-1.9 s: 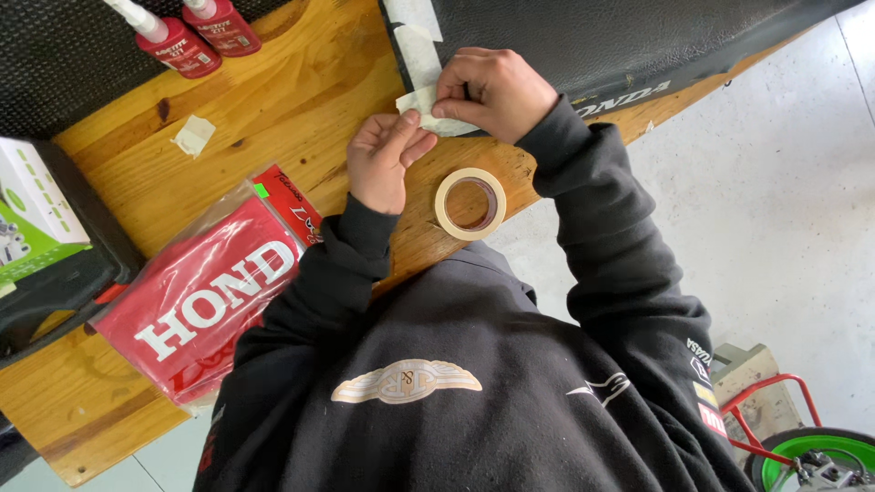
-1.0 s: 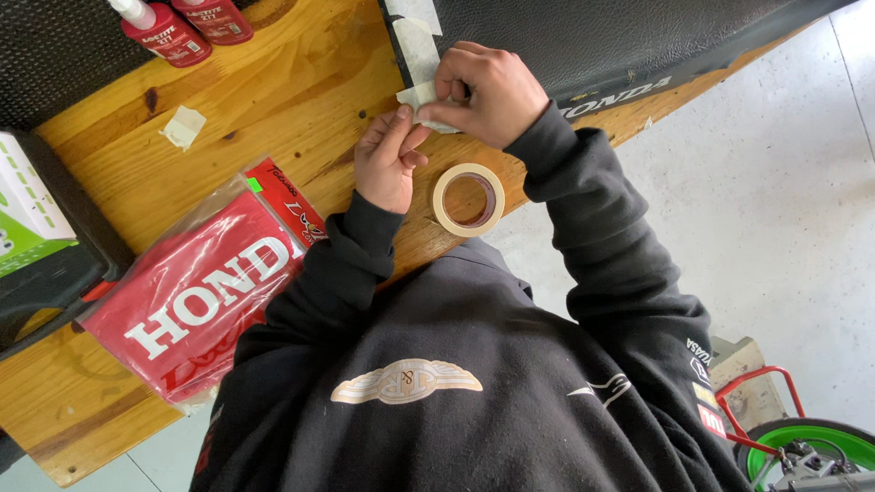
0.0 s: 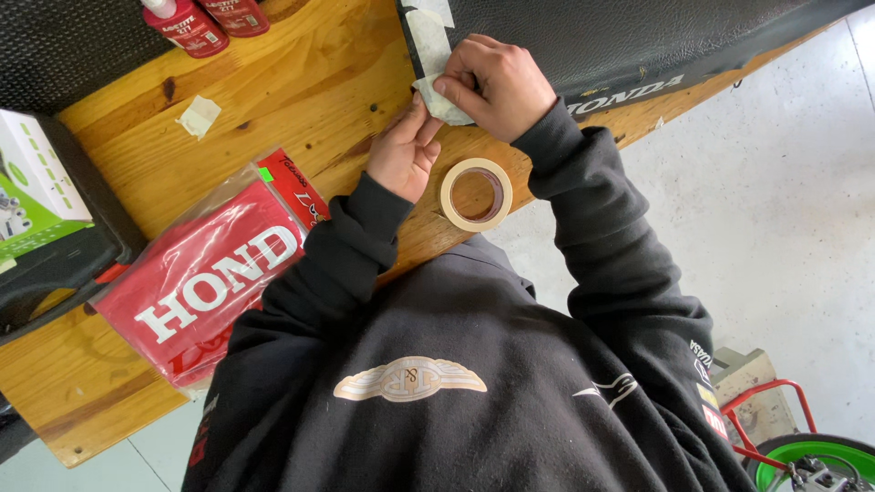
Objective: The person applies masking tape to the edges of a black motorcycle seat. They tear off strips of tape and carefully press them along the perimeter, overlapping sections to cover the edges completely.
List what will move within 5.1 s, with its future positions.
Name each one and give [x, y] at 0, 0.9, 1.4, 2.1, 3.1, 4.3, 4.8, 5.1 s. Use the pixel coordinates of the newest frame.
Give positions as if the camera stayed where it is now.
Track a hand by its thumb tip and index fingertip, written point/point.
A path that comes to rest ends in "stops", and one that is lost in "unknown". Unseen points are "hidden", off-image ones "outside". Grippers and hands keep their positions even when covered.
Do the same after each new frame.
strip of masking tape: [433, 93] [441, 96] [441, 97] [448, 99] [459, 91] stops
left hand: [418, 95]/[424, 95] [413, 97]/[417, 79] [411, 86]/[433, 75] [424, 92]/[430, 82] [455, 88]/[452, 125] [457, 117]/[458, 131] [465, 117]/[464, 131] [466, 130]/[461, 131]
right hand: [438, 79]/[463, 85] [444, 105]/[460, 94] [434, 126]/[460, 94] [435, 153]/[462, 98] [463, 139]/[486, 72] [478, 137]/[508, 68] [482, 174]/[502, 121] [482, 170]/[501, 122]

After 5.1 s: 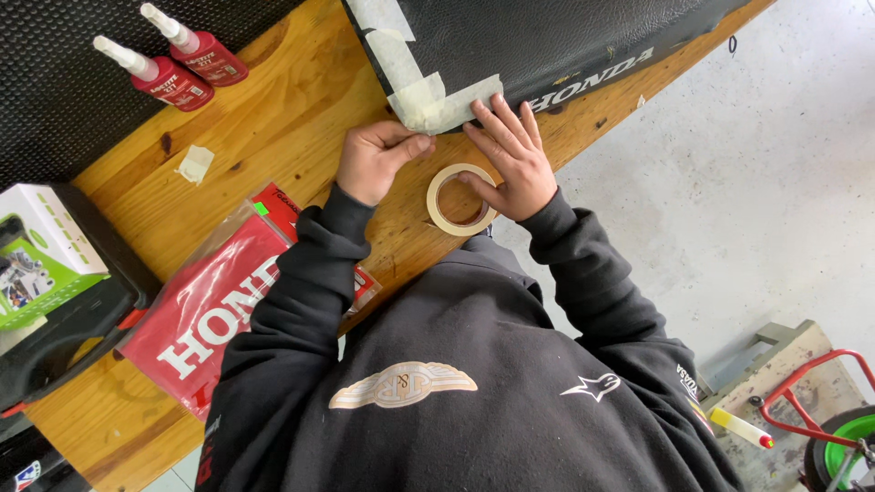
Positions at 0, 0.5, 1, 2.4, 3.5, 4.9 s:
left hand: [431, 138]/[427, 140] [429, 138]/[430, 134] [427, 136]/[431, 141] [411, 135]/[412, 112] [395, 125]/[401, 118] [408, 140]/[403, 140]

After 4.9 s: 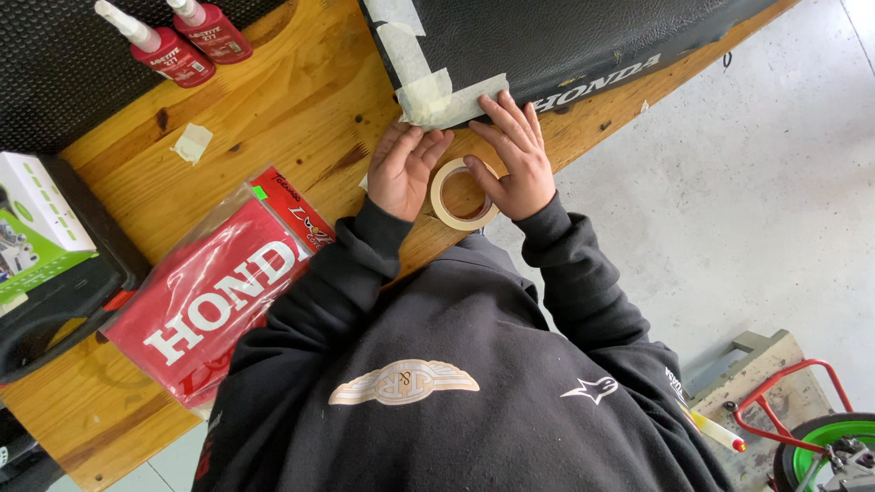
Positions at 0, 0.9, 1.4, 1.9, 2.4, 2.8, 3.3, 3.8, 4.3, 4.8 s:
left hand: [419, 131]/[414, 130] [409, 112]/[440, 104] [389, 113]/[424, 122] [419, 126]/[416, 135] [416, 125]/[413, 133] [412, 120]/[420, 110] [412, 118]/[419, 122] [411, 117]/[418, 119] [431, 125]/[434, 124] [437, 127]/[435, 145]
right hand: [467, 156]/[470, 126] [468, 151]/[472, 125] [468, 150]/[471, 123] [449, 136]/[455, 99] [445, 113]/[453, 103] [439, 117]/[454, 104] [438, 118]/[453, 104] [441, 118]/[452, 104] [449, 122]/[453, 99] [458, 123]/[461, 100]

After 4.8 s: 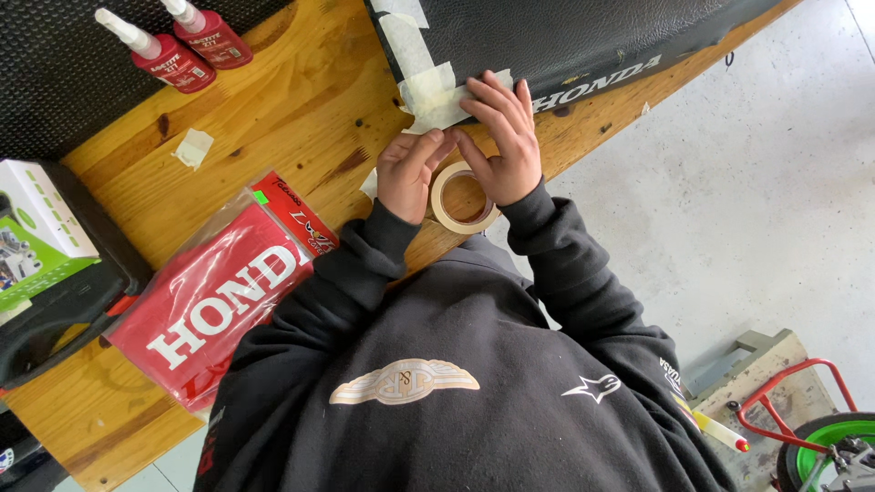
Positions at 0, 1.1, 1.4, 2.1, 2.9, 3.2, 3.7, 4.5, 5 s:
roll of masking tape: [465, 197] [465, 197] [465, 197] [465, 197] [479, 195] [475, 201] [496, 188] [484, 189] [491, 168]
strip of masking tape: hidden hidden hidden hidden hidden hidden [438, 200] [440, 230] [407, 191]
left hand: [437, 133]/[435, 151] [417, 125]/[416, 130] [413, 123]/[417, 118] [415, 122]/[414, 124] [448, 212]/[448, 195] [439, 200]/[438, 196] [419, 196]/[415, 194] [454, 222]/[451, 230] [413, 185]/[411, 173]
right hand: [459, 129]/[461, 107] [439, 124]/[449, 141] [433, 145]/[437, 145] [438, 114]/[445, 108] [459, 228]/[471, 209] [460, 238]/[469, 215] [465, 203]/[465, 188] [460, 223]/[454, 215] [467, 194]/[473, 171]

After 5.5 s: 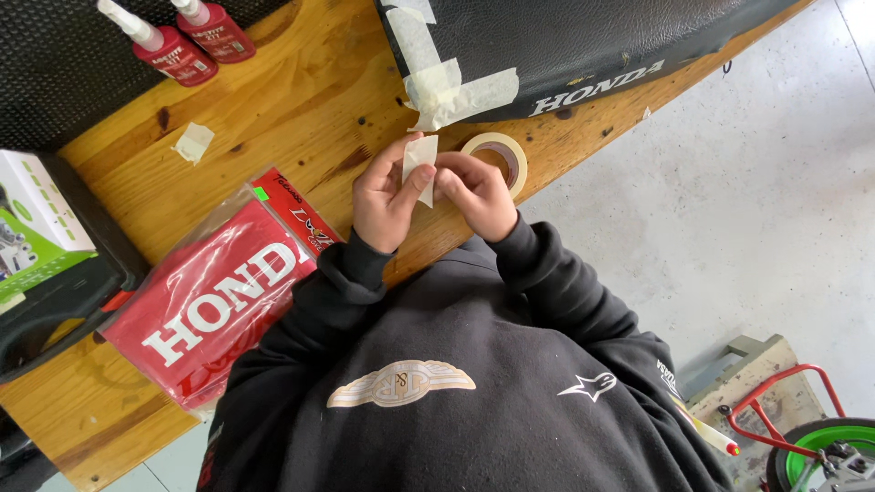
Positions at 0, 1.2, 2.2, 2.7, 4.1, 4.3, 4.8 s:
strip of masking tape: [420, 168] [437, 135] [436, 137] [436, 133] [437, 120] [435, 119] [434, 114]
left hand: [431, 165]/[419, 132] [423, 126]/[420, 131] [429, 98]/[394, 138] [447, 99]/[433, 116] [434, 113]/[426, 114] [424, 108]/[394, 132] [428, 54]/[390, 87]
right hand: [439, 171]/[427, 160] [445, 116]/[447, 137] [441, 116]/[454, 153] [438, 135]/[438, 138] [432, 133]/[431, 140] [431, 134]/[430, 141] [430, 128]/[444, 153]

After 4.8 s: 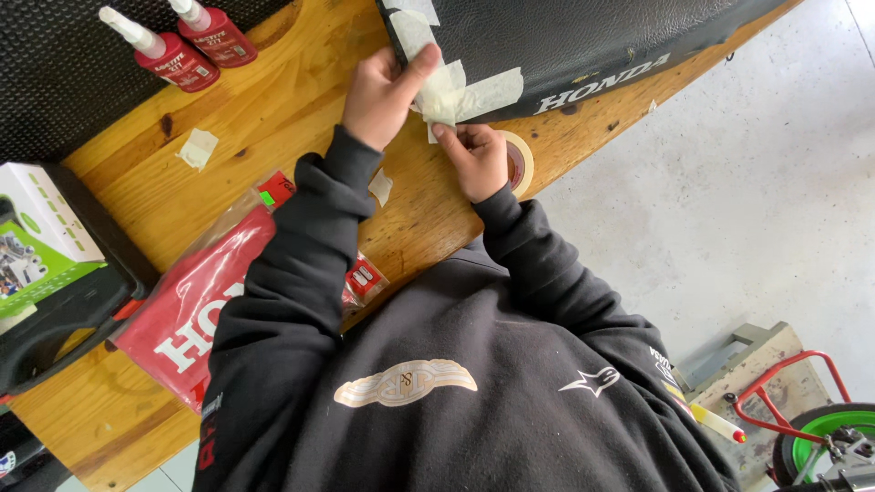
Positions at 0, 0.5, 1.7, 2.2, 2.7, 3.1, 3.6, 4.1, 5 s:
strip of masking tape: [440, 113] [451, 114] [460, 116] [456, 109] [458, 107] [456, 106] [453, 106] [462, 108] [467, 109]
left hand: [436, 54]/[396, 88] [448, 65]/[429, 96] [458, 108]/[400, 38] [456, 115]/[456, 68] [439, 94]/[443, 113] [471, 100]/[453, 107] [447, 66]/[419, 115] [461, 70]/[429, 102] [471, 71]/[436, 107]
right hand: [437, 127]/[450, 152] [456, 123]/[469, 152] [464, 128]/[478, 152] [463, 129]/[471, 142] [458, 125]/[467, 131] [456, 129]/[468, 135] [454, 120]/[466, 126] [474, 119]/[472, 127] [483, 128]/[470, 135]

